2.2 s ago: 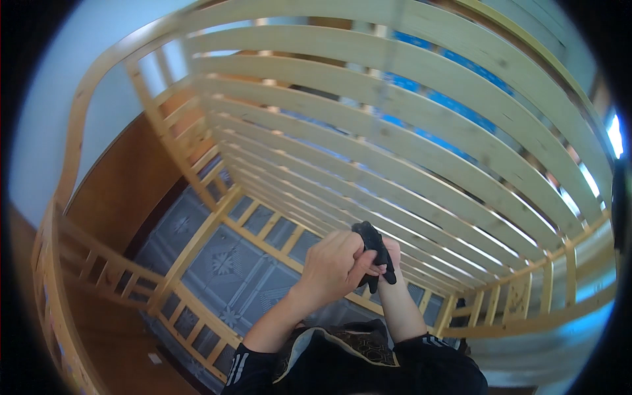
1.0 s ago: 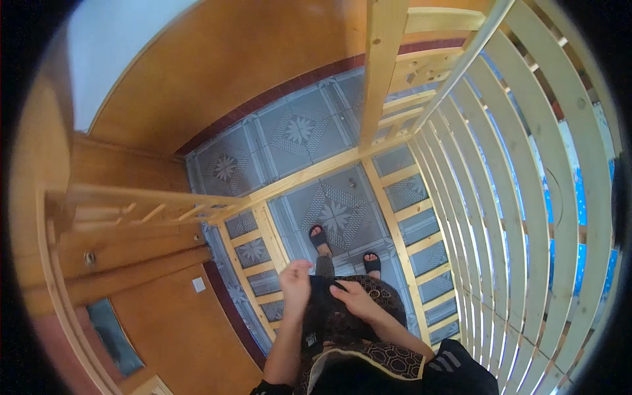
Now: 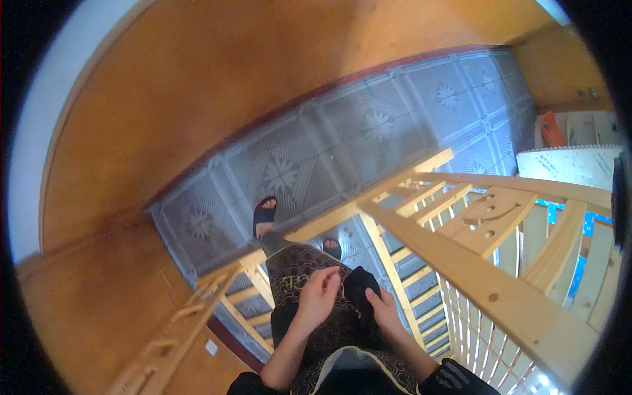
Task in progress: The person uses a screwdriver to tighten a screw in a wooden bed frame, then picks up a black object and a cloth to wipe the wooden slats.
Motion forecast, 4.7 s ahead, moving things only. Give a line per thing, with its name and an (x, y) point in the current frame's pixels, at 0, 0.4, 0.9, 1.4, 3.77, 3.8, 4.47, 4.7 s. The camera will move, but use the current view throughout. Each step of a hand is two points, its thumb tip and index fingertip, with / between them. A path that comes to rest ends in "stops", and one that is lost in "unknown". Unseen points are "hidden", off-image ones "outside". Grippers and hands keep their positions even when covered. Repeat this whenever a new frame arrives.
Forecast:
black cloth: (360, 289) (303, 243) (378, 93) (475, 81) (574, 144) stops
small blue wipe packet: hidden hidden hidden hidden hidden hidden (570, 106) (584, 103)
left hand: (335, 278)/(334, 269) (310, 187)/(310, 194) (401, 62)/(400, 71) (520, 56)/(516, 63) (538, 94)/(536, 95) (537, 95)/(536, 95) (570, 105)/(567, 108) (583, 100)/(583, 107)
right hand: (367, 290)/(360, 287) (326, 219)/(316, 222) (432, 63)/(420, 67) (526, 77)/(519, 82) (537, 145)/(536, 149) (537, 145)/(536, 149) (572, 105)/(572, 106) (586, 105)/(587, 105)

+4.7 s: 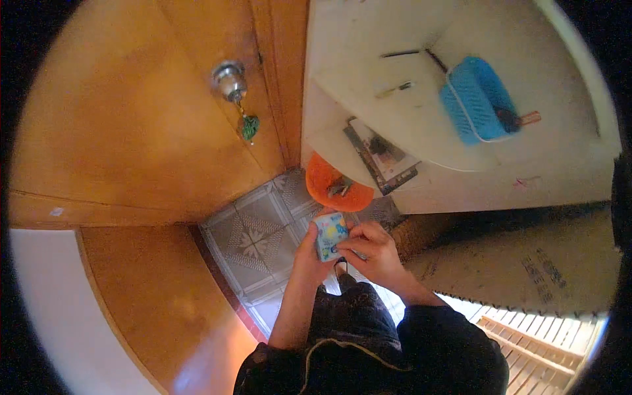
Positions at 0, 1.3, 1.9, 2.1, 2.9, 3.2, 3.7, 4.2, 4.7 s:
small blue wipe packet: (331, 236) (366, 274) (401, 242) (417, 237) (434, 192) (426, 200) (381, 210) hidden hidden
white wipe: hidden hidden hidden hidden hidden hidden (394, 224) (431, 292) (410, 378)
left hand: (310, 222)/(332, 210) (358, 260)/(369, 250) (391, 225)/(399, 211) (416, 224)/(413, 208) (432, 172)/(436, 178) (434, 185)/(431, 186) (389, 192)/(390, 198) (414, 254)/(412, 262) (410, 369)/(408, 368)
right hand: (345, 252)/(344, 245) (383, 279)/(380, 272) (414, 272)/(412, 269) (429, 252)/(426, 249) (440, 217)/(437, 211) (431, 212)/(424, 215) (402, 230)/(399, 232) (425, 299)/(424, 297) (397, 393)/(398, 393)

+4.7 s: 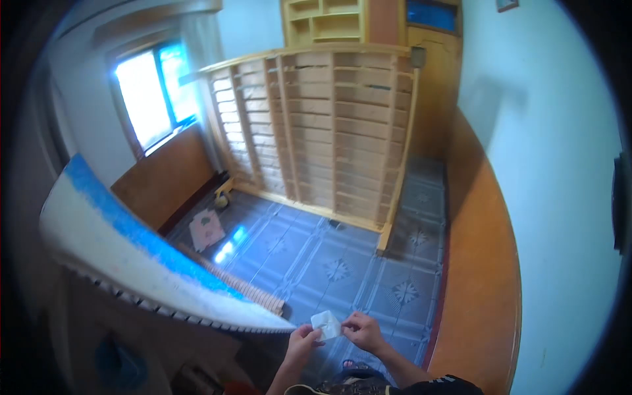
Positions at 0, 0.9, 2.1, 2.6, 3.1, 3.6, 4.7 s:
white wipe: (326, 325) (422, 218) (452, 152) (440, 132) (420, 126) (423, 137) (421, 138)
left hand: (319, 330)/(320, 328) (419, 217)/(422, 215) (449, 146)/(451, 151) (436, 130)/(438, 132) (419, 127)/(421, 129) (419, 133)/(422, 136) (414, 142)/(411, 144)
right hand: (344, 329)/(345, 326) (435, 221)/(435, 222) (455, 149)/(455, 151) (444, 130)/(441, 132) (427, 127)/(427, 128) (428, 138)/(426, 138) (420, 137)/(419, 138)

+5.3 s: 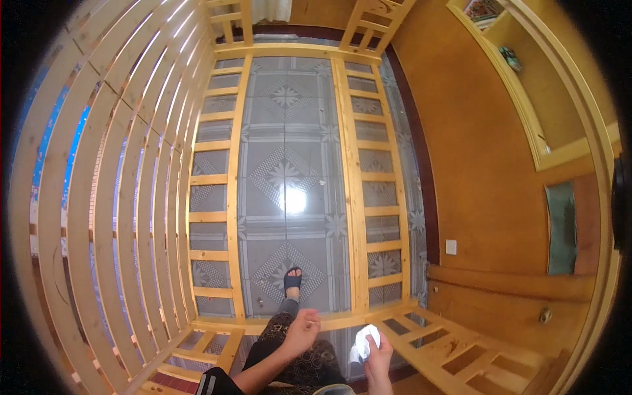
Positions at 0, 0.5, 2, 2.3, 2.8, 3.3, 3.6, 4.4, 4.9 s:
white wipe: (366, 343) (384, 208) hidden hidden hidden hidden hidden hidden hidden
left hand: (318, 324)/(315, 313) (306, 203)/(302, 196) unknown
right hand: (367, 337)/(371, 330) (392, 205)/(391, 196) unknown

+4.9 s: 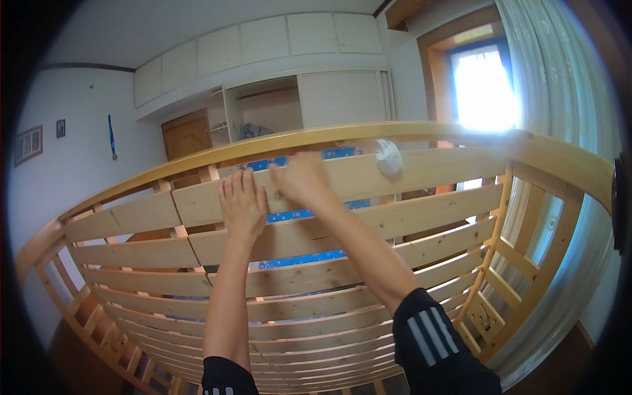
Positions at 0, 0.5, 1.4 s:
left hand: (261, 189)/(249, 169) (262, 189)/(245, 171) (199, 178)/(184, 154)
right hand: (285, 162)/(303, 161) (363, 151)/(369, 148) (282, 162)/(293, 161)

